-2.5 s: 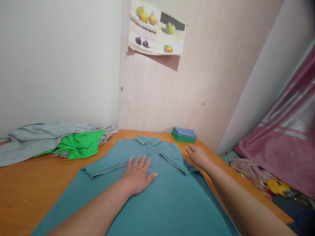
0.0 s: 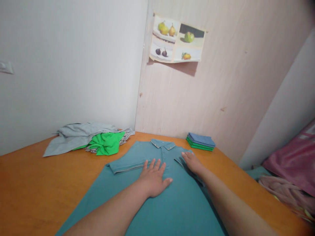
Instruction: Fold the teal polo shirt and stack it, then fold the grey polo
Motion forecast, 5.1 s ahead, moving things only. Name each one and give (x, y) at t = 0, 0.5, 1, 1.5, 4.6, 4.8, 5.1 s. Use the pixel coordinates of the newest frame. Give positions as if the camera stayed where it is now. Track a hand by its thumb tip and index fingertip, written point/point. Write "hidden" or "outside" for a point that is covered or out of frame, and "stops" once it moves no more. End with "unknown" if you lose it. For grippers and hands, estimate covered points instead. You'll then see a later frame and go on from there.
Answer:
teal polo shirt: (165, 195) (165, 195) (165, 195) (165, 195) outside (181, 234) (178, 202)
left hand: (173, 178)/(165, 164) (173, 179)/(166, 163) (152, 194)/(146, 175) (125, 211)/(124, 184) unknown
right hand: (182, 155)/(184, 154) (190, 172)/(194, 166) (197, 199)/(195, 184) (194, 212)/(193, 192) unknown

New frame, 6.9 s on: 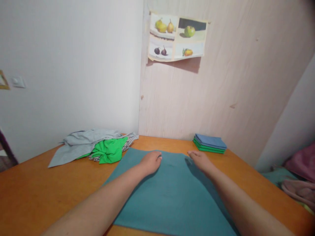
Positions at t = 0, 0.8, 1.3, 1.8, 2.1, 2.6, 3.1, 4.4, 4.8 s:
left hand: (161, 157)/(162, 156) (167, 165)/(160, 154) (167, 165)/(160, 154) unknown
right hand: (185, 153)/(184, 158) (173, 162)/(175, 155) (175, 161)/(179, 153) (191, 163)/(197, 159) (196, 163)/(201, 159) (197, 165)/(202, 161) (188, 190)/(190, 176) (212, 198)/(206, 187) (214, 202)/(205, 188)

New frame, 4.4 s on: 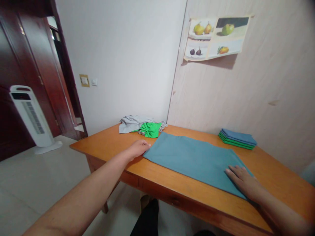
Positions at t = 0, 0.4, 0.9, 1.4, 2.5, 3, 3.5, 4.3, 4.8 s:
teal polo shirt: (194, 159) (195, 159) (195, 157) (195, 157) (193, 156) (192, 154) (224, 157) (223, 138) (207, 152)
left hand: (152, 146)/(148, 149) (145, 154)/(147, 148) (165, 157)/(159, 146) (164, 157)/(159, 147) (260, 204)/(249, 193) (264, 182)/(260, 182) (263, 118)/(263, 123) (206, 69)/(205, 72) (173, 96)/(173, 97)
right hand: (231, 177)/(227, 170) (232, 181)/(225, 171) (216, 170)/(221, 164) (241, 168)/(240, 165) (276, 203)/(264, 198) (276, 191)/(269, 182) (228, 185)/(220, 173) (257, 184)/(249, 180) (261, 140)/(255, 141)

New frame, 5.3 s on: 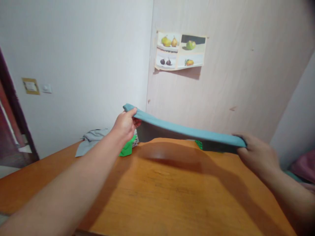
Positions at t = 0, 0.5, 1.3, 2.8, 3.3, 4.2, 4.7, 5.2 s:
teal polo shirt: (182, 132) (179, 180) (176, 185) stops
left hand: (138, 112)/(136, 113) (131, 179)/(126, 178) (120, 180)/(117, 175) (154, 183)/(153, 174) (156, 185)/(149, 170) (155, 184)/(147, 169) (155, 185)/(147, 171) unknown
right hand: (239, 154)/(232, 142) (248, 212)/(234, 194) unknown

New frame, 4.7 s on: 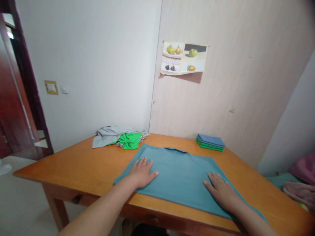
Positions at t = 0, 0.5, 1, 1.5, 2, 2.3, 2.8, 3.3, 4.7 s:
right hand: (205, 183)/(209, 176) (185, 160)/(187, 155) (185, 159)/(186, 157) (180, 160)/(183, 155) (181, 160)/(183, 155) (181, 160)/(184, 155) (187, 159)/(193, 156) (193, 159)/(200, 157) (185, 161)/(189, 155)

